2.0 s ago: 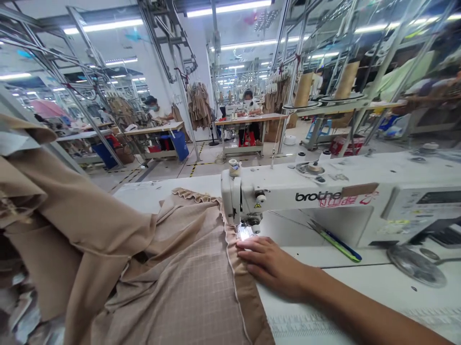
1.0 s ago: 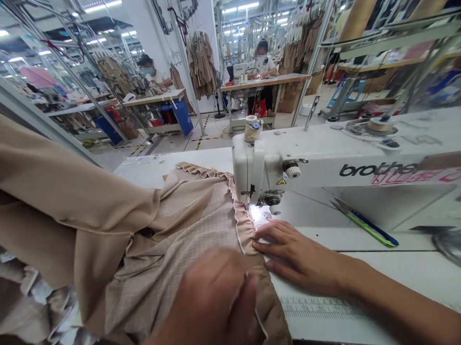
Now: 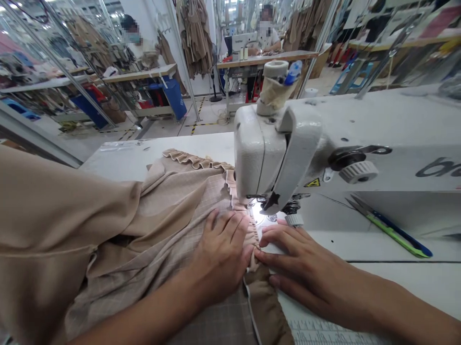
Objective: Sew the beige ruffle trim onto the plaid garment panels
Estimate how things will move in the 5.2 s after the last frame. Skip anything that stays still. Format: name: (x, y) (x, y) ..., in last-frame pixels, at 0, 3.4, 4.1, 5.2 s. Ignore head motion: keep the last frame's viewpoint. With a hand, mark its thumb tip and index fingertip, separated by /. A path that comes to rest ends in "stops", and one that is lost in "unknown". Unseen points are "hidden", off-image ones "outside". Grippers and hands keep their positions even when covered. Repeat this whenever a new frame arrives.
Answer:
beige plaid garment panel: (166, 240) (171, 274) (167, 237) (168, 236)
beige ruffle trim strip: (256, 264) (260, 285) (253, 261) (255, 271)
left hand: (249, 243)/(253, 222) outside (249, 251)/(254, 228) (250, 251)/(253, 229)
right hand: (273, 278)/(250, 258) (286, 324)/(266, 287) (278, 317)/(272, 302) (274, 306)/(263, 293)

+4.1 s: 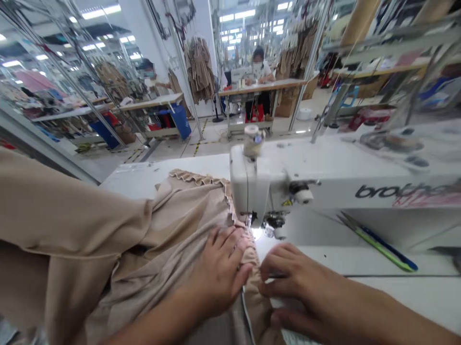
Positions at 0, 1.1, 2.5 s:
beige plaid garment panel: (176, 251) (177, 250) (182, 241)
beige ruffle trim strip: (252, 273) (254, 283) (255, 279)
left hand: (248, 264)/(252, 242) (250, 264)/(252, 244) (252, 254)/(249, 232)
right hand: (274, 325)/(269, 312) (271, 315)/(261, 304) (264, 273)/(250, 259)

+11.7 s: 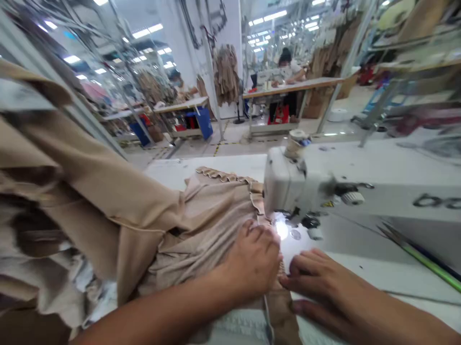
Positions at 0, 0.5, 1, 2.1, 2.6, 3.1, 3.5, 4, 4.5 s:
beige plaid garment panel: (205, 230) (210, 234) (213, 230) (213, 242) (213, 242) (213, 242) (210, 236) (211, 227) (209, 227)
beige ruffle trim strip: (279, 287) (280, 285) (282, 276) (281, 285) (279, 276) (278, 277) (277, 286) (276, 278) (280, 283)
left hand: (281, 257)/(279, 239) (279, 254)/(278, 236) (280, 258)/(280, 238) outside/(309, 341) outside outside (281, 258)/(282, 243) (277, 248)/(275, 228) (280, 252)/(276, 233)
right hand: (294, 309)/(287, 304) (298, 305)/(287, 297) (295, 288)/(275, 266) (306, 283)/(287, 258) (302, 252)/(288, 245) (302, 293)/(283, 279) (303, 297)/(280, 281) (291, 280)/(274, 257) (289, 266)/(274, 247)

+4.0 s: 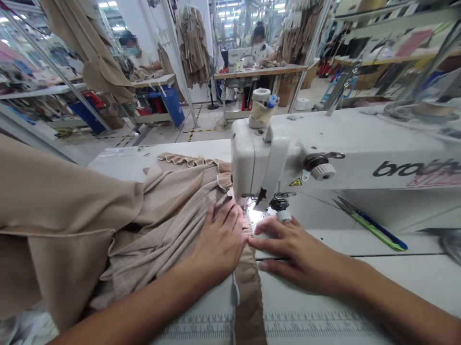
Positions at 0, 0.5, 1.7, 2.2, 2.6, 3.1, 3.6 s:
beige plaid garment panel: (173, 222) (172, 222) (172, 220) (186, 197) (179, 203) (166, 227) (166, 227)
beige ruffle trim strip: (246, 264) (250, 268) (250, 259) (243, 226) (242, 234) (247, 296) (248, 287)
left hand: (247, 234)/(245, 213) (250, 237)/(247, 217) (244, 229)/(245, 212) (234, 222)/(238, 208) (240, 229)/(240, 211) (226, 304)/(232, 272) outside/(252, 331)
right hand: (260, 264)/(244, 243) (258, 249)/(245, 232) (270, 221)/(272, 226) (263, 217)/(262, 214) (263, 218)/(259, 211) (298, 256)/(286, 235) (335, 301)/(317, 282)

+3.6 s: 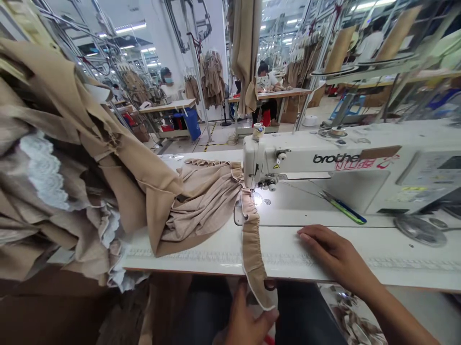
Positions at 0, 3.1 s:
beige plaid garment panel: (202, 201) (201, 188)
beige ruffle trim strip: (252, 249) (200, 257)
left hand: (270, 312)/(254, 278) (199, 222)/(197, 230)
right hand: (301, 235)/(296, 235) (265, 248)/(252, 230)

